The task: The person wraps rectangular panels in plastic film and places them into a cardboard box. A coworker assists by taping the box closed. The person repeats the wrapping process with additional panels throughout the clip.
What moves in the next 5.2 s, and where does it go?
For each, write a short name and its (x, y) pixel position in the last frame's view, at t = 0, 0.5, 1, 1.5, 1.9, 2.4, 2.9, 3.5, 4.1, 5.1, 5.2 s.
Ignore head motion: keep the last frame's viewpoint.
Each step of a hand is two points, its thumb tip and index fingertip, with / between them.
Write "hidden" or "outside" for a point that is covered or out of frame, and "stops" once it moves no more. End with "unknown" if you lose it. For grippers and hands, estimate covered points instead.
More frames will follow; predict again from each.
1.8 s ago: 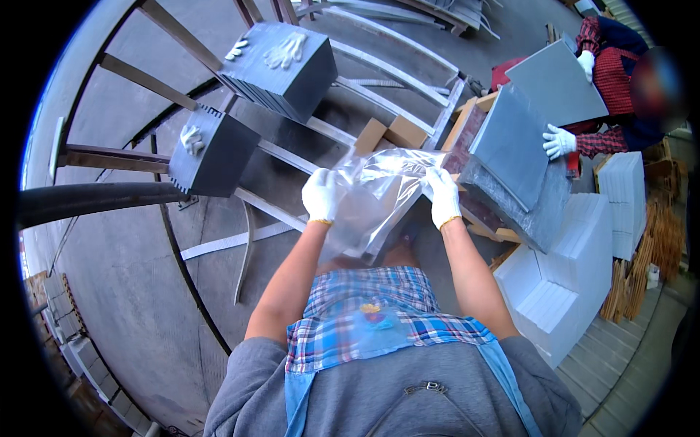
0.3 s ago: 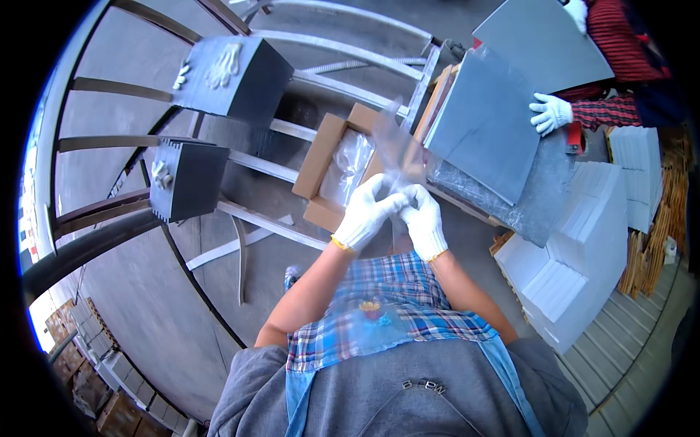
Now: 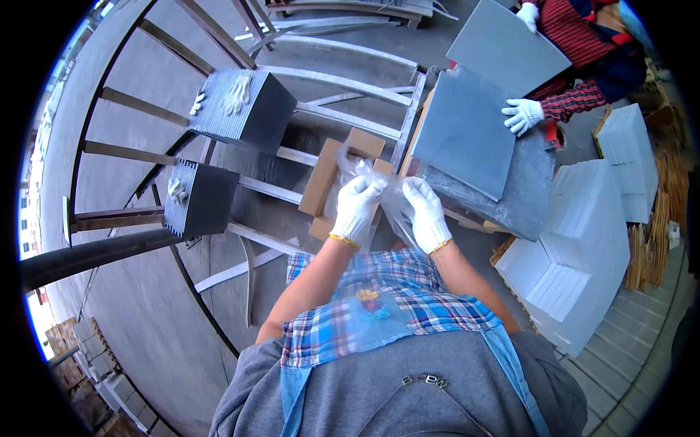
clear plastic film sheet: (388, 202) (426, 204) (448, 213) (428, 206) (448, 156) (465, 148) (466, 150) (475, 153) (460, 151) hidden hidden
clear plastic film sheet: (359, 169) (333, 176) (363, 150) (392, 208) (393, 161) (420, 117) (413, 94) (418, 92) (397, 86) hidden hidden
left hand: (380, 185)/(383, 181) (277, 154)/(281, 153) (389, 220)/(403, 174) (419, 166)/(416, 170) (418, 106)/(413, 113) (451, 99)/(451, 93) (462, 114)/(463, 105) (469, 119)/(467, 108) (446, 95)/(439, 90) (408, 112)/(409, 114) (412, 111)/(412, 116)
right hand: (408, 185)/(404, 184) (474, 178)/(469, 180) (484, 159)/(481, 160) (488, 160)/(486, 161) (496, 150)/(498, 152) (503, 136)/(504, 140) (505, 135)/(513, 134) (459, 111)/(472, 100) (481, 171)/(500, 164) (480, 207)/(504, 201) (479, 210)/(503, 205)

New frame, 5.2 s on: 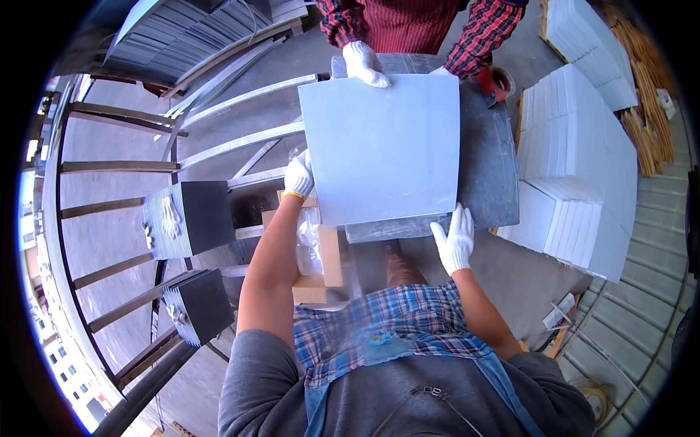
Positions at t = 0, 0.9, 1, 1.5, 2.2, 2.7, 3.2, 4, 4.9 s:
clear plastic film sheet: hidden (293, 271) (301, 278) (305, 294) (350, 239) (385, 218) (362, 189) (373, 162) (387, 149)
left hand: (306, 155)/(313, 156) (211, 276)/(245, 255) (212, 284)/(246, 261) (212, 285)/(245, 259) (306, 238)/(300, 233) (359, 240)/(345, 212) (312, 165)/(297, 158) (394, 162)/(372, 127) (400, 153)/(387, 126)
right hand: (431, 224)/(457, 203) (325, 263)/(331, 224) (321, 267)/(324, 229) (323, 307)/(316, 274) (366, 214)/(361, 210) (383, 181)/(379, 180) (401, 155)/(403, 154) (400, 102)/(401, 99) (321, 107)/(314, 93)

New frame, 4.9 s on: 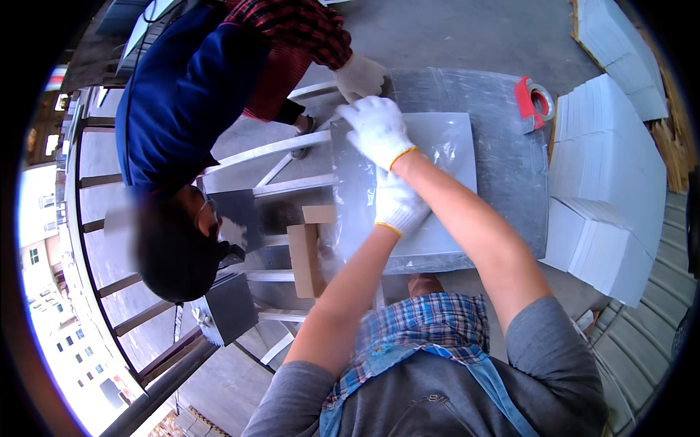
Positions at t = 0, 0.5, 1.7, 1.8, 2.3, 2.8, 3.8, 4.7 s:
clear plastic film sheet: (421, 175) (410, 176) stops
left hand: (434, 186)/(423, 155) (430, 182)/(425, 153) (426, 178)/(421, 151) (430, 180)/(419, 150) (389, 173)/(366, 145) (377, 185)/(354, 156) (380, 182)/(357, 156) (328, 179)/(342, 183)
right hand: (352, 133)/(345, 116) (402, 192)/(411, 161) (428, 177)/(443, 163) (433, 188)/(450, 172) (435, 194)/(456, 176) (437, 192)/(454, 172) (441, 191)/(459, 171) (473, 236)/(494, 221)

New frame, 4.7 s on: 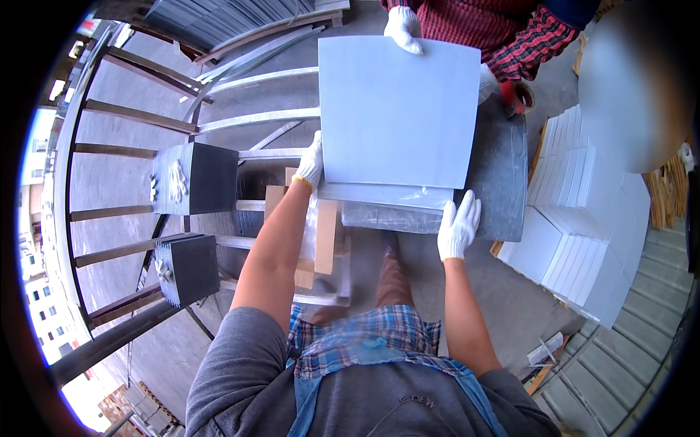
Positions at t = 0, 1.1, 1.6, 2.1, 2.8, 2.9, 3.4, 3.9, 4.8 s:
stack of grey rectangular panels: (392, 193) (389, 140) (390, 138) (415, 131) (504, 155) (514, 151) (498, 145) (499, 143) (509, 143)
left hand: (317, 131)/(329, 143) (340, 156)/(340, 157) (344, 154)/(342, 161) (404, 153)/(364, 153) (483, 169)/(505, 136) (491, 170)/(531, 158) (490, 195)/(534, 193) (499, 194)/(549, 190) (489, 195)/(536, 193)
right hand: (449, 203)/(471, 192) (434, 203)/(458, 186) (425, 210)/(460, 185) (405, 211)/(442, 175) (463, 209)/(511, 194) (465, 208)/(508, 193) (489, 236)/(493, 222) (503, 217)/(493, 185) (550, 193)/(545, 182)

